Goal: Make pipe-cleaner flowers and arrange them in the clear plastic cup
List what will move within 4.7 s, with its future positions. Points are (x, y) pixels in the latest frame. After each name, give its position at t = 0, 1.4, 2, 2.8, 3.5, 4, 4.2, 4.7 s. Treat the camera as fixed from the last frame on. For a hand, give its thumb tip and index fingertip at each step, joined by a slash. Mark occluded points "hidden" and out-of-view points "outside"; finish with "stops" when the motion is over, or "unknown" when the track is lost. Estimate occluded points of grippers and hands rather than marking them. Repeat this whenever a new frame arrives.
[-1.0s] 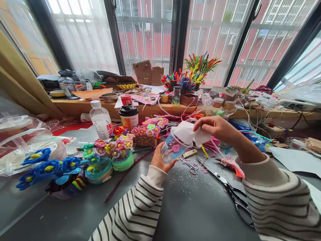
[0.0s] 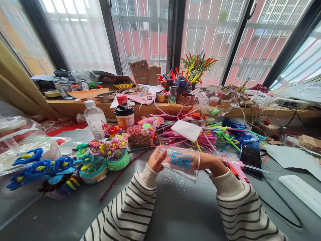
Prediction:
clear plastic cup with blue print: (181, 162) (168, 155) (168, 159) (162, 157) (166, 160) (167, 160) (167, 161) (157, 155)
white wiping tissue: (173, 158) hidden hidden (161, 165) (163, 169) (167, 154) (165, 154) (161, 161)
left hand: (166, 150)/(168, 150) (159, 146)/(163, 143) (157, 146)/(166, 147) (155, 146)/(162, 144) (155, 146)/(164, 144) unknown

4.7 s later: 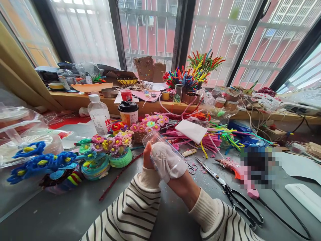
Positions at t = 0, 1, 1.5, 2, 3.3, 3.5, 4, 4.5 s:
clear plastic cup with blue print: (162, 154) (171, 158) (172, 162) (170, 158) (160, 151) (158, 150) (161, 154) (175, 157)
white wiping tissue: (167, 161) (168, 154) (171, 158) (168, 164) (157, 166) (165, 180) (204, 136) (168, 150)
left hand: (149, 141)/(159, 134) (157, 143)/(169, 144) (157, 146)/(167, 142) (162, 144)/(167, 140) unknown
right hand: (164, 151)/(158, 145) (161, 165)/(155, 153) (157, 147)/(150, 138) (163, 155)/(160, 145) (153, 169)/(146, 161) (167, 170)/(159, 168) (211, 136)/(207, 129) (172, 159)/(161, 152)

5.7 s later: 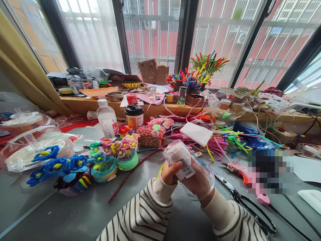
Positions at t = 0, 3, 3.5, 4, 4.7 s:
clear plastic cup with blue print: (188, 169) (171, 157) (171, 159) (170, 160) (179, 167)
white wiping tissue: (177, 157) (169, 153) (171, 165) (196, 148) (192, 159)
left hand: (180, 164)/(183, 150) (171, 150)/(172, 150) unknown
right hand: (181, 159)/(174, 154) (176, 170)/(161, 159) (171, 173)/(169, 166) (200, 151)/(201, 145) (189, 153)/(184, 149)

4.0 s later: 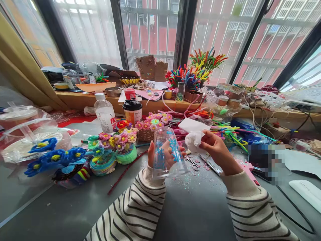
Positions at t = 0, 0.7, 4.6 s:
clear plastic cup with blue print: (168, 153) (177, 158) (159, 148)
white wiping tissue: (194, 141) (189, 152) (158, 158)
left hand: (152, 141)/(175, 138) (163, 143)/(185, 147) (147, 141)/(162, 141)
right hand: (197, 143)/(198, 137) (187, 146)/(182, 142) (159, 172)/(157, 163)

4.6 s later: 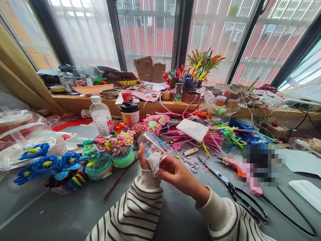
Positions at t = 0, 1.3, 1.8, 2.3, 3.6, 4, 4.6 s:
clear plastic cup with blue print: (155, 151) (162, 152) (162, 153) (162, 153) (162, 153) (163, 153) (178, 159)
white wiping tissue: (154, 161) (261, 137) (263, 138) (264, 139) hidden hidden hidden
left hand: (143, 144)/(158, 144) (149, 142)/(160, 142) (148, 142)/(161, 141) (149, 142)/(161, 141) (148, 142)/(161, 142) (150, 142)/(163, 142) (163, 144)/(175, 149)
right hand: (155, 177)/(153, 167) (264, 140)/(262, 139) (258, 137)/(266, 138) (265, 143)/(267, 142) (259, 138)/(260, 141) unknown

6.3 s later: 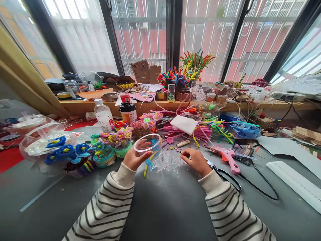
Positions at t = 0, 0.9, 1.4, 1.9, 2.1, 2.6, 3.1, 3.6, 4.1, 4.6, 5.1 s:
clear plastic cup with blue print: (150, 153) (168, 150) stops
pale pink pipe-cleaner flower: hidden hidden (149, 122) (150, 111) (162, 125) (167, 126) (166, 125) (164, 126) (164, 126) (160, 125) (167, 156)
left hand: (152, 151)/(147, 141) (161, 148)/(158, 134) (151, 128)/(146, 121) (160, 112)/(152, 109) (173, 130)/(164, 126) (171, 128)/(165, 125) (167, 136)/(167, 135) (166, 135)/(165, 136) (165, 134)/(164, 135) (164, 134)/(163, 136) (160, 132)/(159, 134)
right hand: (180, 156)/(181, 159) (179, 156)/(179, 154) (181, 156)/(179, 154) (184, 153)/(182, 152) (188, 140)/(184, 141) (164, 130)/(167, 134) (164, 130)/(165, 132) (164, 130)/(165, 132) (173, 137)/(177, 140) (173, 137)/(179, 140) (169, 135)/(178, 140)

